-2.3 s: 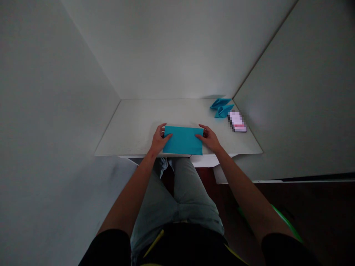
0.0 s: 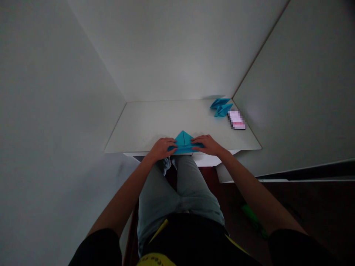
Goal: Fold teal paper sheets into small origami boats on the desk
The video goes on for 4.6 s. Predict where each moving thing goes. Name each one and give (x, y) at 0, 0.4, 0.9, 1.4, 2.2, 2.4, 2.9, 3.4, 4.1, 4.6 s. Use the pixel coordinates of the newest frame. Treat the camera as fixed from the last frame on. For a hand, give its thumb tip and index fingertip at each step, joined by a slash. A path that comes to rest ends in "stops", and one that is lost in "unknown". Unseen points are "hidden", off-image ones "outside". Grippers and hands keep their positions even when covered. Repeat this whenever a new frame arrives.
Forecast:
left hand: (176, 149)/(177, 147) (176, 144)/(178, 140) (173, 148)/(175, 147) (173, 137)/(173, 132) (170, 152)/(175, 147) (173, 148)/(175, 147) (174, 147)/(172, 137) (174, 146)/(171, 137) (174, 147)/(172, 138) (174, 147)/(172, 141)
right hand: (192, 148)/(190, 144) (194, 141)/(190, 138) (197, 148)/(193, 147) (198, 135)/(198, 131) (203, 151)/(198, 146) (203, 150)/(201, 148) (199, 144)/(200, 144) (197, 146)/(197, 147) (197, 146)/(195, 139) (195, 145)/(195, 136)

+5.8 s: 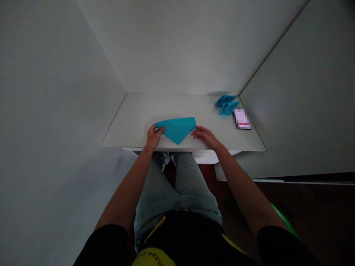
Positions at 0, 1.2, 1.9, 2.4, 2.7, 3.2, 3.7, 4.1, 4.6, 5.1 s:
teal paper sheet / origami boat: (177, 129) (182, 130) (185, 135) (185, 136) (185, 135) (185, 126) (183, 126) (182, 126) (182, 129) (185, 131)
left hand: (166, 127)/(163, 125) (169, 131)/(166, 129) (172, 134)/(169, 130) (170, 132)/(169, 134) (167, 134)/(170, 130) (171, 130)/(170, 132) (172, 132)/(170, 130) (172, 133)/(170, 130) (171, 131)/(169, 131) (173, 133)/(171, 134)
right hand: (195, 131)/(192, 128) (200, 128)/(196, 126) (197, 129)/(199, 129) (201, 130)/(197, 127) (198, 133)/(196, 126) (197, 129)/(200, 127) (195, 132)/(195, 127) stops

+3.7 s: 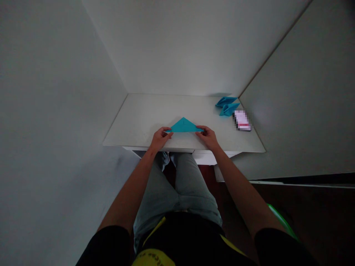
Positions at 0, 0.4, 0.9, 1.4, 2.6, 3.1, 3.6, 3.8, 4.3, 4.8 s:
teal paper sheet / origami boat: (184, 126) (183, 127) (183, 129) (186, 131) (184, 131) (184, 134) (181, 139) (181, 139) (179, 139) (192, 133)
left hand: (173, 132)/(171, 130) (173, 133)/(171, 130) (172, 131)/(170, 132) (174, 133)/(171, 134) (175, 136)/(175, 131) (178, 134)/(177, 123) (174, 136)/(174, 136) (175, 136)/(176, 132) (174, 143)/(176, 141) (185, 131)/(187, 128)
right hand: (196, 133)/(196, 128) (195, 133)/(195, 128) (194, 132)/(194, 129) (196, 130)/(196, 128) (188, 137)/(190, 124) (192, 135)/(188, 128) (189, 137)/(188, 136) (190, 138)/(185, 134) (187, 142)/(186, 140) (198, 128)/(198, 127)

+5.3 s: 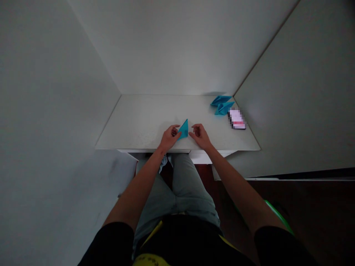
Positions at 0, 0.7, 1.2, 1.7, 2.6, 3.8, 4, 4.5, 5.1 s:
teal paper sheet / origami boat: (184, 130) (187, 133) (184, 132) (185, 133) (184, 127) (182, 131) (181, 132) (221, 123) (225, 123)
left hand: (181, 133)/(180, 127) (186, 139)/(186, 129) (177, 131)/(181, 128) (181, 132)/(181, 133) (174, 126)/(175, 129) (166, 122)/(172, 127) (165, 122)/(172, 127) (168, 123)/(174, 126) (172, 124)/(175, 129)
right hand: (188, 133)/(190, 127) (185, 134)/(184, 125) (189, 131)/(186, 128) (188, 132)/(189, 131) (191, 128)/(194, 131) (198, 126)/(193, 127) (192, 132)/(190, 130) (224, 138)/(220, 135) (221, 131)/(222, 126)

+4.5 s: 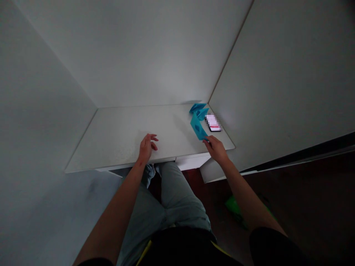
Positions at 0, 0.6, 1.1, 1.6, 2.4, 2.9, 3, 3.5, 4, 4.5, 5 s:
creased teal paper boat / sheet: (202, 114) (202, 114) (202, 114) (188, 115) (155, 122) (159, 123) (160, 123) (159, 124) (158, 124) (155, 120) (158, 116)
left hand: (149, 134)/(156, 136) (153, 135)/(157, 138) (157, 136)/(158, 139) (157, 136)/(158, 139) (154, 118)/(150, 113) (156, 118)/(158, 115) (156, 118)/(157, 115) (156, 118)/(156, 118) (157, 117)/(156, 118) (146, 110)/(146, 114) (155, 116)/(155, 118)
right hand: (203, 141)/(200, 139) (200, 135)/(201, 131) (194, 130)/(193, 129) (183, 122)/(182, 122) (159, 135)/(154, 134) (161, 120)/(162, 120) (161, 118)/(163, 117) (161, 119)/(161, 120) (160, 119)/(160, 119) (162, 119)/(159, 116) (164, 115)/(163, 110)

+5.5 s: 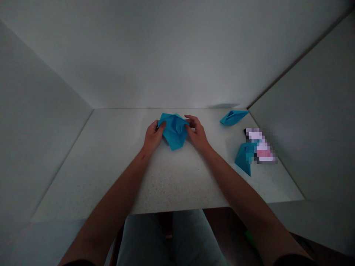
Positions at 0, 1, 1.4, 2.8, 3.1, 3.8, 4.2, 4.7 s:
creased teal paper boat / sheet: (174, 131) (180, 133) (181, 131) (174, 121) (178, 122) (175, 127) (180, 131) (180, 145)
left hand: (166, 122)/(165, 126) (174, 129)/(171, 132) (165, 122)/(163, 125) (156, 115)/(152, 121) (159, 118)/(155, 120) (156, 117)/(154, 120) (153, 118)/(152, 121) (164, 126)/(162, 130)
right hand: (185, 125)/(184, 117) (193, 120)/(194, 127) (208, 113)/(206, 122) (201, 117)/(199, 118) (205, 115)/(201, 113) (196, 121)/(201, 115) (205, 119)/(208, 115) (192, 132)/(192, 119)

